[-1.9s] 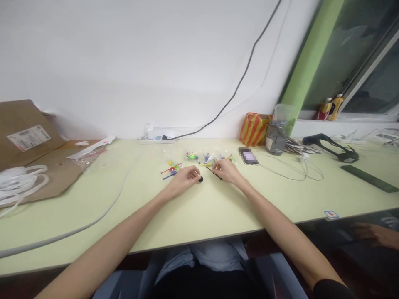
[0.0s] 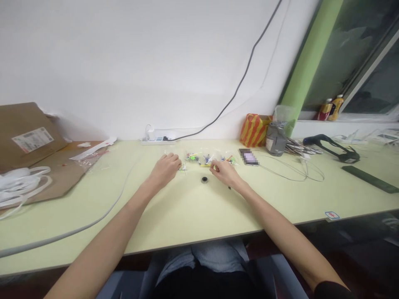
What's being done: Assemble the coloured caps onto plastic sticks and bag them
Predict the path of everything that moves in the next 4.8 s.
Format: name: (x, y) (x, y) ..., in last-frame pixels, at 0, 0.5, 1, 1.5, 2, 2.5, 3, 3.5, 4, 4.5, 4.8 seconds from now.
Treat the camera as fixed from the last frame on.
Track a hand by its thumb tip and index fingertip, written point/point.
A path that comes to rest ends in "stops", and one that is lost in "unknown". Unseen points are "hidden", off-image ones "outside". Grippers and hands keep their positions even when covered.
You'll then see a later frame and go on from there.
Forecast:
blue round cap: (185, 168) (191, 165) (197, 166) (196, 168) (198, 172) (197, 175) (196, 180) stops
blue plastic stick: (182, 172) (190, 168) (197, 167) (197, 169) (209, 166) (229, 171) (236, 182) (236, 182) (229, 183) stops
left hand: (181, 165)/(180, 170) (192, 162)/(190, 164) (197, 168)/(198, 161) (198, 171)/(197, 170) (200, 175)/(200, 175) (199, 178)/(199, 177) (200, 182)/(196, 181) (200, 182)/(200, 180) (199, 181)/(201, 177) (200, 179)/(200, 178) (197, 173)/(197, 176)
right hand: (212, 170)/(211, 172) (192, 164)/(194, 170) (197, 163)/(198, 164) (197, 166)/(197, 168) (205, 162)/(208, 164) (225, 173)/(230, 173) (234, 178)/(240, 179) (237, 181)/(239, 181) (231, 183)/(232, 183) (219, 175)/(223, 175) (218, 173)/(216, 166)

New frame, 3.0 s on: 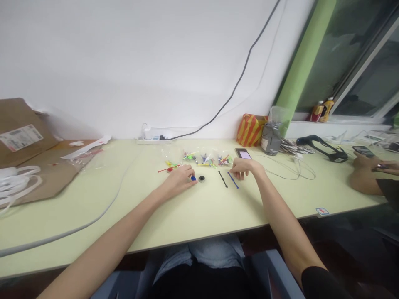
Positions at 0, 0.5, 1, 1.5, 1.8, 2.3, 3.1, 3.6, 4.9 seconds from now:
red round cap: (170, 169) (170, 169) (170, 169) (170, 169) (170, 169) hidden hidden (193, 166) (191, 166)
red plastic stick: (165, 170) (165, 170) (165, 170) (165, 170) (165, 170) hidden hidden (191, 166) (200, 162)
left hand: (197, 181)/(194, 180) (197, 181)/(198, 179) (197, 180)/(198, 176) (197, 178)/(198, 177) (194, 172)/(194, 175) (176, 170)/(174, 169) (192, 167)/(196, 167) (193, 163)/(193, 162) (193, 168)/(195, 165)
right hand: (231, 177)/(237, 178) (234, 180)/(236, 180) (228, 182)/(229, 182) (216, 174)/(220, 174) (215, 172)/(213, 166) (218, 166)/(216, 165) (196, 167)/(190, 160) (192, 169)/(194, 170) (205, 166)/(206, 168)

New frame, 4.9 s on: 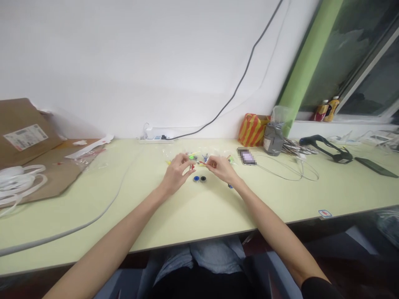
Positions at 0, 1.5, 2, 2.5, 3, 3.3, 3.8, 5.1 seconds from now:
red round cap: (192, 167) (189, 177) stops
red plastic stick: (201, 163) (221, 182) (225, 181) (226, 181) (225, 185) stops
white plastic stick: hidden hidden hidden hidden (183, 171) (183, 171) (190, 164) (206, 163)
left hand: (194, 169)/(196, 165) (191, 179)/(190, 180) (194, 180)/(192, 179) (195, 180)/(195, 177) (176, 164)/(180, 161) (180, 170)/(184, 166) (191, 168)/(192, 165) (186, 164)/(187, 168)
right hand: (206, 166)/(208, 168) (216, 175)/(221, 179) (222, 176)/(226, 178) (223, 179)/(223, 176) (218, 174)/(217, 175) (209, 175)/(209, 176) (194, 165)/(190, 161) (205, 166)/(208, 168)

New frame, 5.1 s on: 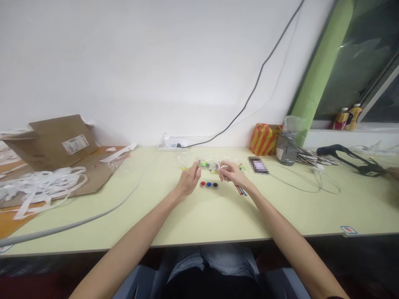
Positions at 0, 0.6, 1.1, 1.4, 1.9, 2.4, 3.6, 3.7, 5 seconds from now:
black plastic stick: (241, 190) (241, 190) (241, 190) (241, 190) (241, 190) (241, 190) (241, 190) (238, 186) (212, 186)
blue plastic stick: (244, 191) (244, 191) (244, 191) (244, 191) (244, 191) (244, 191) (244, 191) (241, 186) (213, 186)
red plastic stick: (238, 190) (238, 190) (238, 190) (238, 190) (238, 190) (238, 190) (238, 190) (236, 186) (210, 184)
white round cap: (199, 167) (199, 171) (201, 173) (203, 173) (209, 177) hidden hidden hidden hidden
white plastic stick: (218, 169) (236, 173) (243, 185) (243, 186) hidden hidden (243, 186) (242, 187) (215, 184)
left hand: (200, 169)/(201, 173) (204, 171)/(204, 171) (206, 174)/(205, 173) (209, 177)/(207, 173) (214, 181)/(213, 166) (210, 187)/(214, 182) (213, 188)/(216, 187) (213, 188)/(215, 187) (208, 182)/(210, 181)
right hand: (218, 171)/(220, 174) (237, 177)/(240, 180) (241, 182)/(245, 188) (232, 172)/(233, 176) (212, 174)/(213, 177) (224, 184)/(225, 184) (240, 180)/(240, 180) (237, 178)/(239, 179) (215, 179)/(216, 179)

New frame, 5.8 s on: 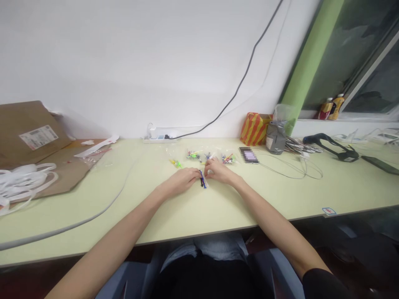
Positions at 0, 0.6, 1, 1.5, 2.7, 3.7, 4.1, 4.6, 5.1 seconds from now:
black round cap: hidden (185, 173) (192, 170) stops
blue round cap: hidden hidden hidden (179, 175) (212, 176) (208, 175) stops
green round cap: (178, 164) hidden hidden hidden hidden (180, 163) (185, 163) (196, 166) (197, 170)
green plastic stick: (180, 166) hidden hidden hidden hidden (181, 168) (187, 164) (197, 166) (199, 167)
left hand: (196, 178)/(205, 181) (187, 174)/(188, 175) (193, 172)/(192, 173) (181, 177)/(180, 173) (191, 178)/(190, 177) (178, 167)/(183, 166) (189, 164)/(191, 160) (196, 168)/(199, 164) (199, 176)/(201, 173)
right hand: (206, 178)/(205, 178) (208, 174)/(208, 172) (207, 172)/(207, 171) (210, 164)/(209, 166) (212, 179)/(213, 174) (215, 167)/(213, 167) (206, 164)/(203, 163) (198, 164)/(197, 165) (199, 171)/(201, 169)

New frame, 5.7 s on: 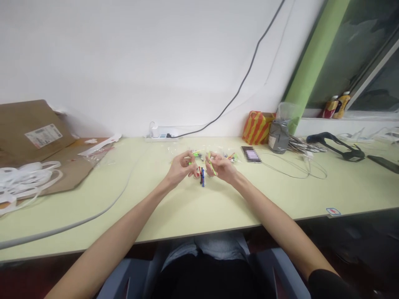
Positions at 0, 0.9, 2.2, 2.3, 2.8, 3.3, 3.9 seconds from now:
green round cap: (190, 164) (191, 161) (213, 181) stops
green plastic stick: (211, 165) (204, 172) (204, 177) stops
yellow stick with yellow cap: (173, 161) (173, 161) (173, 161) (173, 161) (173, 161) (175, 161) (200, 157)
left hand: (200, 165)/(194, 164) (198, 162)/(192, 160) (192, 170)/(199, 165) (192, 171)/(200, 166) (186, 169)/(198, 164) (175, 164)/(179, 162) (201, 163)/(200, 158)
right hand: (209, 160)/(209, 161) (203, 170)/(205, 174) (216, 184)/(217, 182) (215, 184)/(216, 182) (213, 181)/(217, 179) (212, 168)/(215, 171) (198, 161)/(195, 159)

